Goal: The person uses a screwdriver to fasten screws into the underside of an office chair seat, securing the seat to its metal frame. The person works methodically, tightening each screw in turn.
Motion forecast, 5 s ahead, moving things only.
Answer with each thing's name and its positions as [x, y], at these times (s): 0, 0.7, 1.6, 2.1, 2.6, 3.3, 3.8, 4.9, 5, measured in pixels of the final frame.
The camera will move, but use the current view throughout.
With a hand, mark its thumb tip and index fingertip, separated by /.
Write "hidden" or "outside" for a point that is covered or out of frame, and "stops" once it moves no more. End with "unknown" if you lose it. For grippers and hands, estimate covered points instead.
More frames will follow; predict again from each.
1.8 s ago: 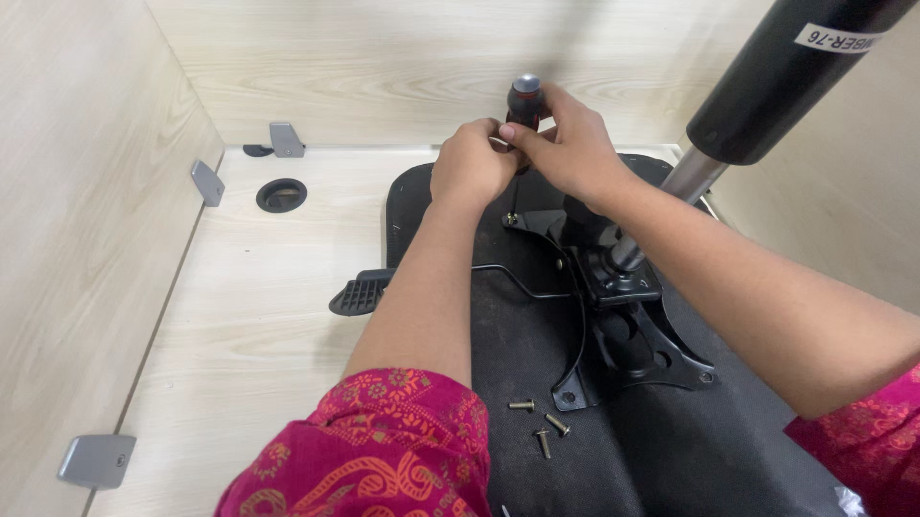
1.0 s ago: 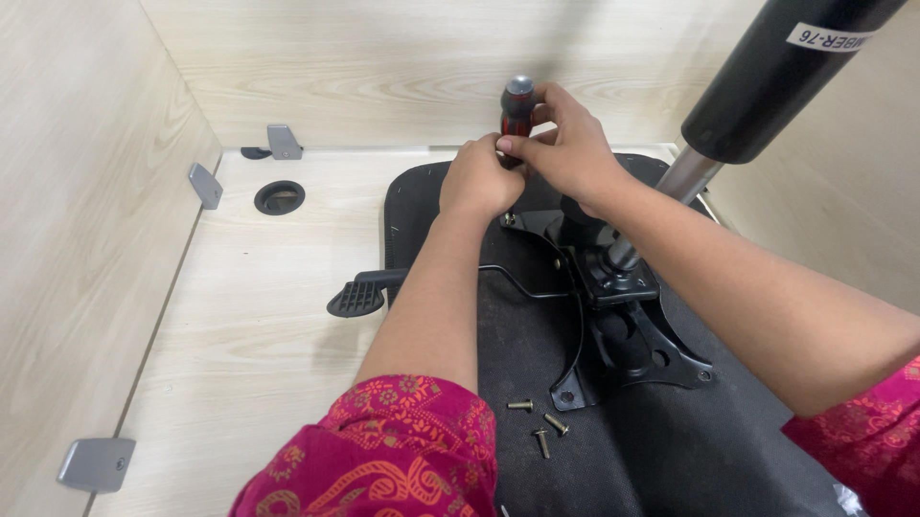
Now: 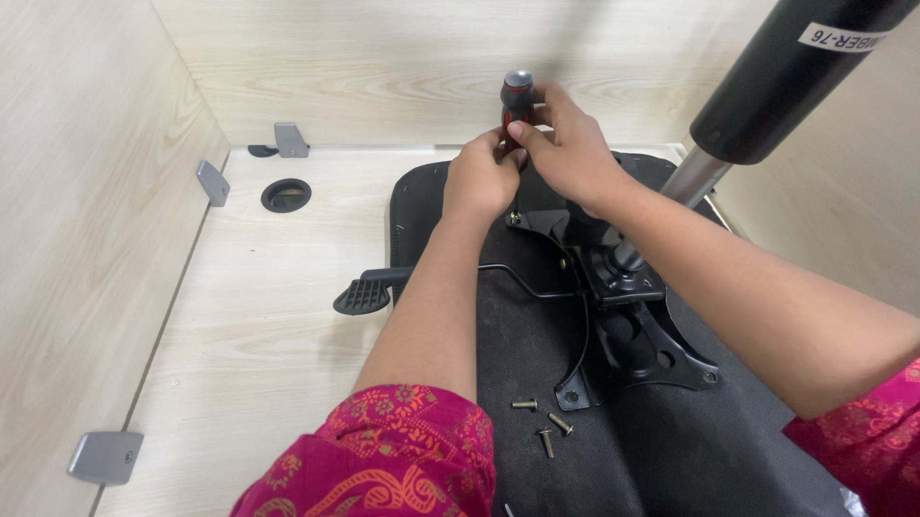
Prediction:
left hand: [524, 148]/[511, 129] [526, 153]/[514, 138] [528, 162]/[514, 147] [528, 163]/[519, 138] [530, 178]/[524, 154] [537, 166]/[521, 155] [525, 154]/[515, 139] [539, 173]/[517, 145] [532, 165]/[520, 141]
right hand: [512, 124]/[522, 98] [508, 117]/[519, 89] [506, 131]/[530, 76] [526, 121]/[534, 102] [506, 147]/[539, 101] [507, 145]/[522, 116] [514, 141]/[529, 104] [513, 138]/[531, 96] [520, 133]/[533, 91]

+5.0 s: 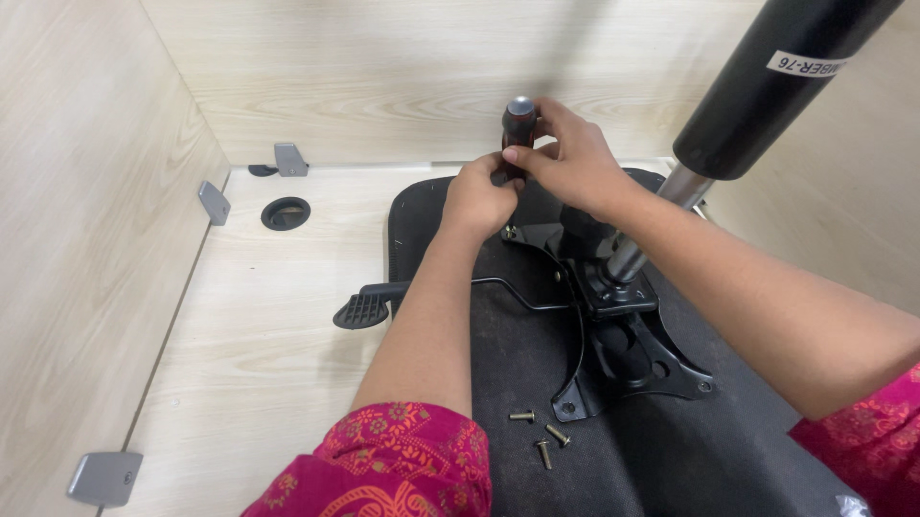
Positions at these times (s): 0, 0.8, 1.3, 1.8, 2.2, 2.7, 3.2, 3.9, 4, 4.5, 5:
red and black screwdriver: [515, 152] [521, 151] [531, 151] [517, 153] [519, 158] [534, 155] [529, 152] [531, 151] [530, 148] [533, 154] [533, 159]
left hand: [522, 181]/[511, 158] [513, 182]/[510, 155] [538, 178]/[519, 154] [518, 184]/[505, 171] [519, 197]/[508, 166] [522, 186]/[526, 169] [523, 192]/[510, 169] [484, 260]/[502, 223] [487, 261]/[496, 228] [472, 248]/[479, 222] [479, 198]/[486, 178]
right hand: [510, 151]/[522, 111] [527, 141]/[541, 99] [507, 139]/[525, 119] [508, 142]/[513, 128] [499, 150]/[520, 117] [505, 147]/[536, 122] [514, 155]/[531, 119] [515, 154]/[543, 101] [523, 149]/[548, 87] [510, 155]/[529, 102] [527, 161]/[533, 96]

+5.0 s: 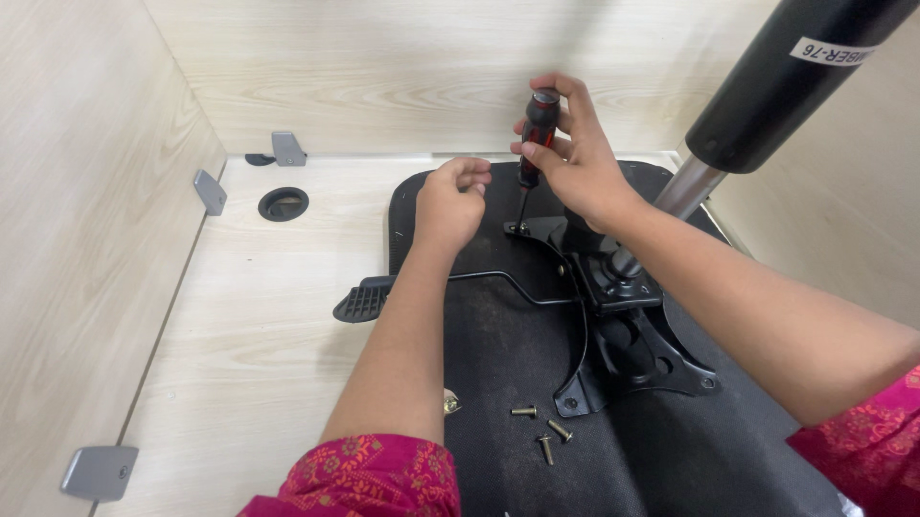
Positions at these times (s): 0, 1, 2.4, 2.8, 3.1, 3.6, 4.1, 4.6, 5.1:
red and black screwdriver: [535, 148] [555, 142] [561, 146] [561, 143] [577, 140] [610, 168] [636, 206] [615, 247] [578, 239]
black office chair seat with metal base: [620, 343] [620, 343] [620, 343] [620, 343] [620, 343] [620, 343] [620, 343] [600, 344] [615, 343]
brass screw: [516, 228] hidden hidden [504, 216] [519, 224] [520, 298] [520, 382] stops
left hand: [478, 187]/[485, 167] [489, 250]/[529, 216] [502, 217]/[503, 209] [496, 212]/[499, 211] [527, 227]/[524, 223] [523, 346]/[530, 338] [497, 369]/[510, 350] [414, 399]/[374, 405] [417, 379]/[407, 398]
right hand: [529, 150]/[536, 81] [535, 144]/[562, 80] [542, 144]/[575, 80] [545, 142]/[583, 71] [559, 128]/[592, 67] [593, 147]/[629, 80] [618, 182]/[632, 138] [599, 243]/[591, 189] [557, 236]/[549, 188]

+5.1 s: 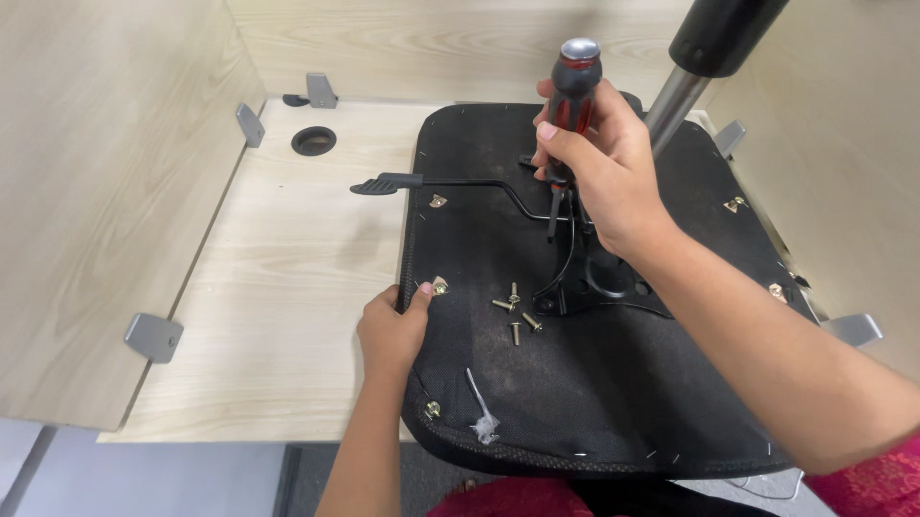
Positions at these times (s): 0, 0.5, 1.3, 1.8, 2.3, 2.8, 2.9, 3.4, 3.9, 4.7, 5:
red and black screwdriver: [565, 135] [568, 118] [463, 239] [487, 219] [526, 197] [528, 192] [523, 194] [486, 244] [457, 271] [437, 295] [440, 293]
black office chair seat with metal base: [611, 269] [611, 250] [598, 266] [604, 263] [610, 256] [611, 251] [611, 249] [600, 260] [592, 262] [585, 272] [585, 272]
left hand: [427, 287]/[419, 307] [436, 257]/[406, 257] [429, 356]/[416, 292] [430, 271]/[407, 300] [425, 266]/[408, 261] [432, 272]/[414, 260] [435, 310]/[413, 268] [424, 387]/[412, 281] [429, 382]/[406, 293] [431, 398]/[440, 371] [434, 392]/[440, 371]
right hand: [545, 129]/[543, 90] [554, 95]/[556, 52] [450, 236]/[464, 179] [475, 208]/[490, 158] [515, 188]/[520, 139] [523, 183]/[524, 131] [521, 186]/[520, 131] [482, 240]/[488, 186] [448, 278]/[452, 222] [422, 312]/[425, 251] [426, 310]/[429, 246]

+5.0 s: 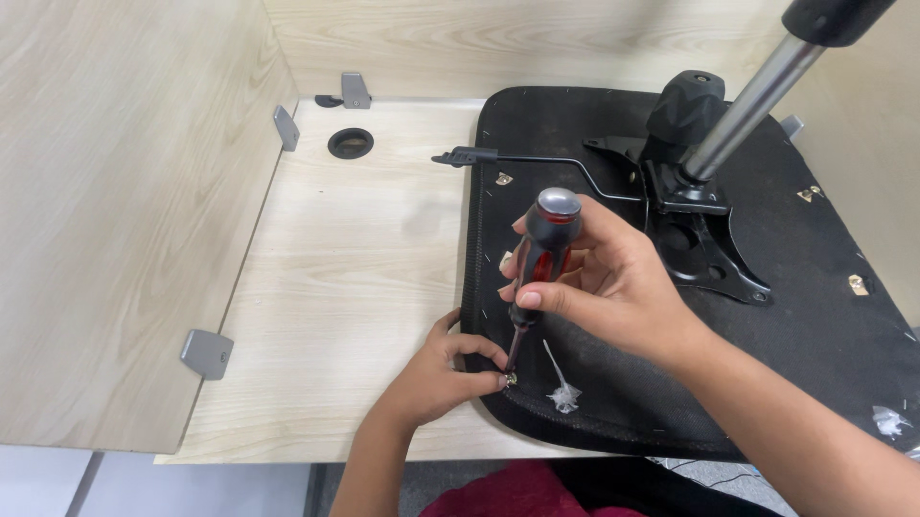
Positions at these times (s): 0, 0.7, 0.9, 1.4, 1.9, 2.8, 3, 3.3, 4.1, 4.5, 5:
red and black screwdriver: [536, 279] [534, 285] [536, 282] [536, 280] [538, 279] [514, 288] [512, 286] [535, 298] [540, 299] stops
left hand: [504, 384]/[505, 363] [497, 380]/[501, 362] [496, 382]/[498, 362] [496, 382]/[498, 363] [493, 381]/[497, 364] [492, 378]/[496, 361] [496, 377]/[501, 362] [481, 347]/[483, 322] [559, 350]/[538, 292] [558, 336]/[545, 284] [553, 319]/[542, 272]
right hand: [523, 297]/[522, 230] [522, 313]/[517, 243] [523, 302]/[518, 236] [525, 299]/[518, 231] [528, 295]/[523, 231] [511, 310]/[487, 225] [512, 310]/[485, 230] [511, 322]/[508, 275] [535, 319]/[525, 239] [535, 296]/[522, 225] [533, 288]/[516, 233]

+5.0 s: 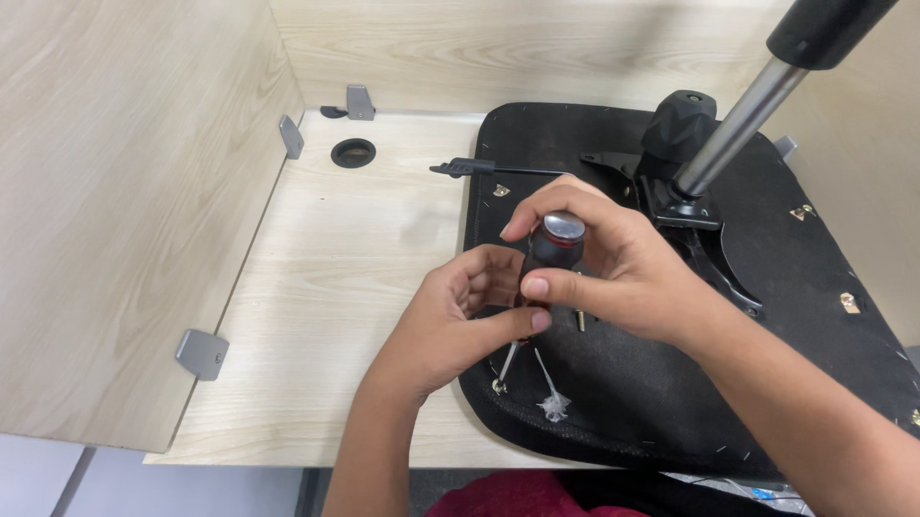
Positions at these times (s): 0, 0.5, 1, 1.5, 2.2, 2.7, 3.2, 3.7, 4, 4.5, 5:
red and black screwdriver: [538, 296] [538, 289] [537, 289] [527, 288] [524, 292] [528, 290] [528, 291] [528, 291] [523, 287] stops
left hand: [546, 319]/[537, 275] [553, 317]/[545, 273] [536, 310]/[533, 271] [533, 318]/[530, 278] [534, 316]/[518, 272] [537, 313]/[520, 270] [536, 313]/[525, 268] [529, 311]/[524, 269] [525, 304]/[527, 267] [531, 309]/[526, 270] [527, 309]/[515, 275]
right hand: [527, 288]/[512, 235] [526, 292]/[511, 217] [539, 295]/[525, 219] [537, 286]/[525, 215] [525, 290]/[510, 224] [523, 290]/[509, 219] [525, 298]/[514, 221] [529, 294]/[517, 218] [538, 278]/[527, 205] [530, 289]/[520, 199] [530, 286]/[510, 216]

